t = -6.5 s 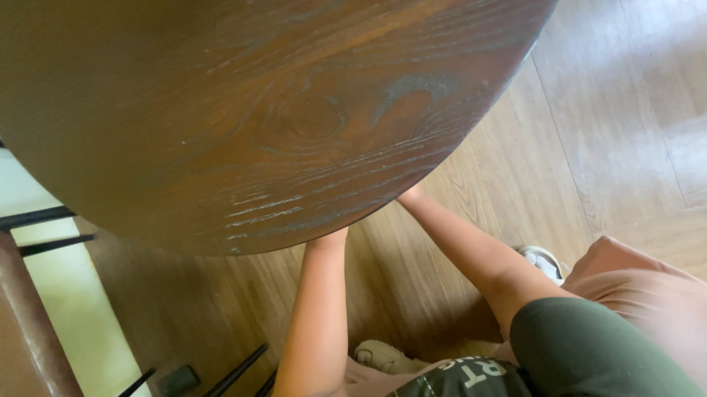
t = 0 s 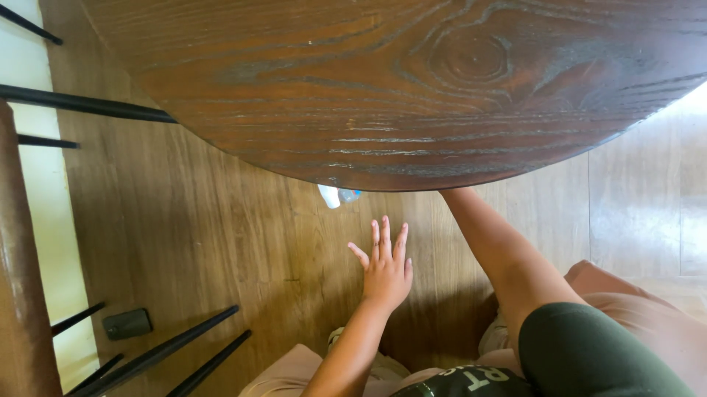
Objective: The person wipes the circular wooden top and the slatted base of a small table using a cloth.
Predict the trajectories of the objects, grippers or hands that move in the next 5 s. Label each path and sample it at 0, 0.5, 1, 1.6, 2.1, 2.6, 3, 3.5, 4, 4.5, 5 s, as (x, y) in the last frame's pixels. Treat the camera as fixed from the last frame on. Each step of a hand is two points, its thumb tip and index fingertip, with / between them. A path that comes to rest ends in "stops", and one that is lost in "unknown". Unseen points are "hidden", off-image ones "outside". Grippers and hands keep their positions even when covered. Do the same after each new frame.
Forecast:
yellow-green cloth: hidden hidden (552, 159) hidden hidden hidden hidden hidden (456, 151) (456, 140) hidden
left hand: (407, 261)/(404, 225) (409, 261)/(406, 225) (413, 261)/(411, 224) (417, 257)/(413, 220) (422, 255)/(415, 217) (429, 238)/(422, 201) (423, 234)/(407, 210) (428, 235)/(407, 211) (435, 229)/(411, 193) (430, 224)/(404, 186) (429, 225)/(407, 204)

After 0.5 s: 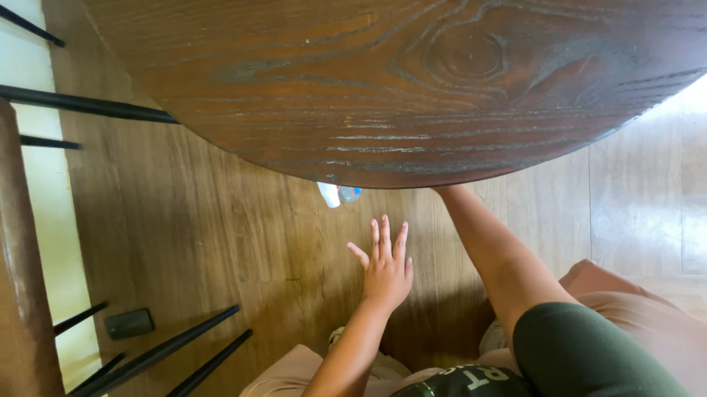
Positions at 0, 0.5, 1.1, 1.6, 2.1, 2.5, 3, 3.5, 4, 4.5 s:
yellow-green cloth: hidden (546, 156) hidden hidden hidden hidden hidden (453, 150) (453, 139) hidden
left hand: (407, 260)/(404, 224) (412, 260)/(408, 224) (415, 256)/(411, 219) (420, 254)/(413, 216) (426, 237)/(419, 200) (420, 233)/(404, 209) (425, 234)/(404, 210) (432, 228)/(408, 192) (427, 223)/(401, 186) (427, 224)/(405, 203)

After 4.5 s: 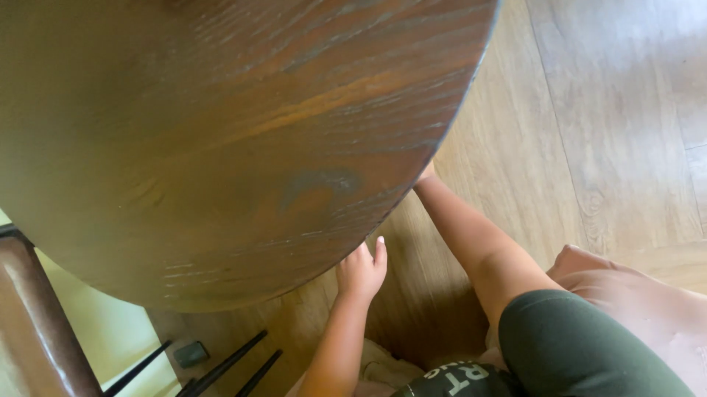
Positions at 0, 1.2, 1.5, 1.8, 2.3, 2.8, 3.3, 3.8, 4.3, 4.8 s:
yellow-green cloth: hidden hidden hidden hidden hidden (464, 121) outside (471, 64) (418, 188) (349, 221)
round wooden table with slatted base: (221, 132) (221, 132) (221, 132) (221, 132) (221, 132) (221, 132) (225, 74) (188, 84) (198, 81) (198, 81)
left hand: (381, 241)/(360, 224) (353, 250)/(334, 235) (347, 257)/(322, 240) (351, 262)/(322, 242) (356, 264)/(315, 244) (316, 311)/(249, 302) (259, 329)/(183, 321) (92, 294)/(24, 263) (135, 268)/(103, 246) (286, 254)/(264, 231)
right hand: (392, 145)/(395, 126) (352, 179)/(357, 164) (337, 206)/(338, 187) (369, 169)/(372, 157) (329, 189)/(319, 176) (482, 112)/(465, 95) outside (458, 73)/(497, 2) (414, 201)/(433, 151) (343, 233)/(364, 209)

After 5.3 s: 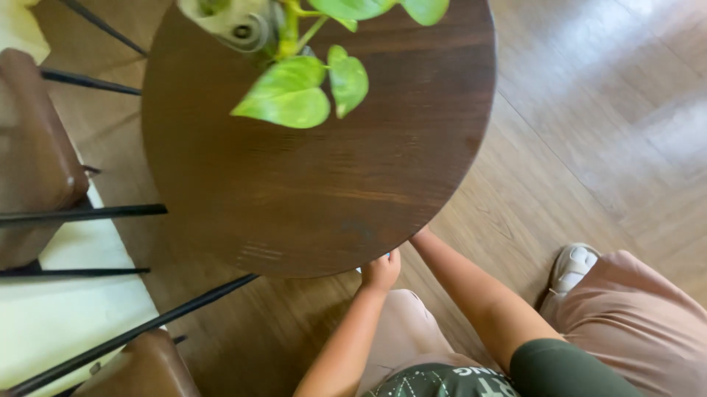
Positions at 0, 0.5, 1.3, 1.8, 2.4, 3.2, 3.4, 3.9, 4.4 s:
left hand: (392, 242)/(386, 228) (391, 240)/(366, 220) (394, 245)/(380, 222) (394, 242)/(378, 219) (398, 245)/(382, 220) (389, 227)/(385, 215) (389, 226)/(378, 214) unknown
right hand: (383, 199)/(381, 188) (383, 196)/(393, 173) (403, 204)/(391, 189) (391, 194)/(386, 186) (389, 201)/(384, 196) (387, 221)/(385, 214) (376, 204)/(371, 185) (379, 205)/(375, 189) (395, 223)/(394, 213)

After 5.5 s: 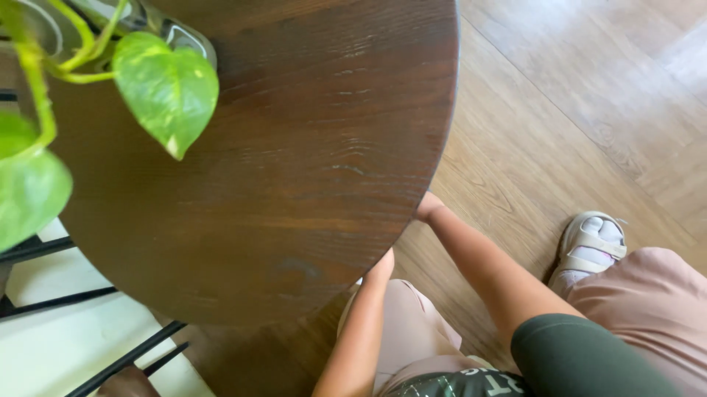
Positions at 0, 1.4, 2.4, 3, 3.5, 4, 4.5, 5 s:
yellow-green cloth: hidden (402, 224) hidden (407, 187) (381, 182) (394, 182) (406, 200) (423, 227)
left hand: (384, 224)/(370, 212) (400, 271)/(355, 251) (386, 225)/(373, 215) (395, 236)/(382, 230) (396, 232)/(363, 215) (411, 238)/(377, 215) (404, 235)/(380, 213) (416, 233)/(396, 213)
right hand: (390, 197)/(387, 179) (402, 220)/(404, 188) (387, 186)/(386, 174) (380, 175)/(404, 135) (364, 189)/(377, 149) (382, 181)/(388, 144) (367, 167)/(367, 149) (398, 211)/(404, 185)

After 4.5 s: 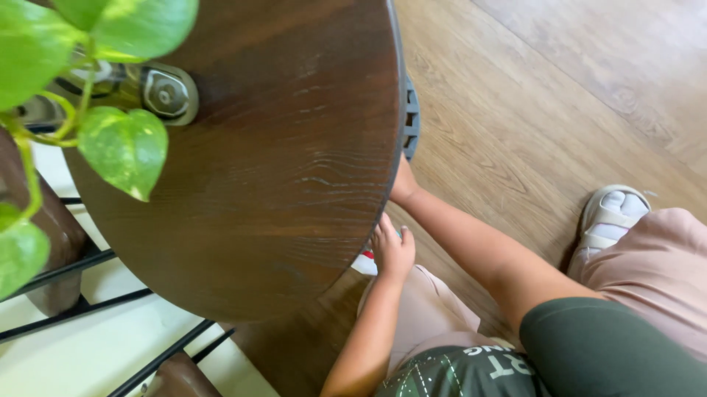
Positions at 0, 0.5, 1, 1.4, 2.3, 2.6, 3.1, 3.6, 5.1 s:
yellow-green cloth: (396, 197) (405, 225) (422, 179) (407, 175) (420, 204) (411, 210) hidden hidden (421, 187)
round wooden table with slatted base: (232, 149) (232, 149) (232, 149) (225, 184) (282, 201) (280, 226) (288, 237) stops
left hand: (404, 227)/(379, 207) (416, 225)/(397, 205) (407, 254)/(395, 224) (351, 284)/(332, 300) (370, 283)/(365, 305) (377, 283)/(358, 303) (438, 255)/(416, 236) (445, 249)/(422, 236) (387, 261)/(346, 275)
right hand: (360, 164)/(360, 147) (380, 209)/(386, 184) (424, 182)/(420, 158) (409, 184)/(416, 155) (416, 200)/(400, 183) (402, 204)/(381, 194) (388, 203)/(376, 190) (384, 204)/(369, 192) (403, 184)/(396, 148)

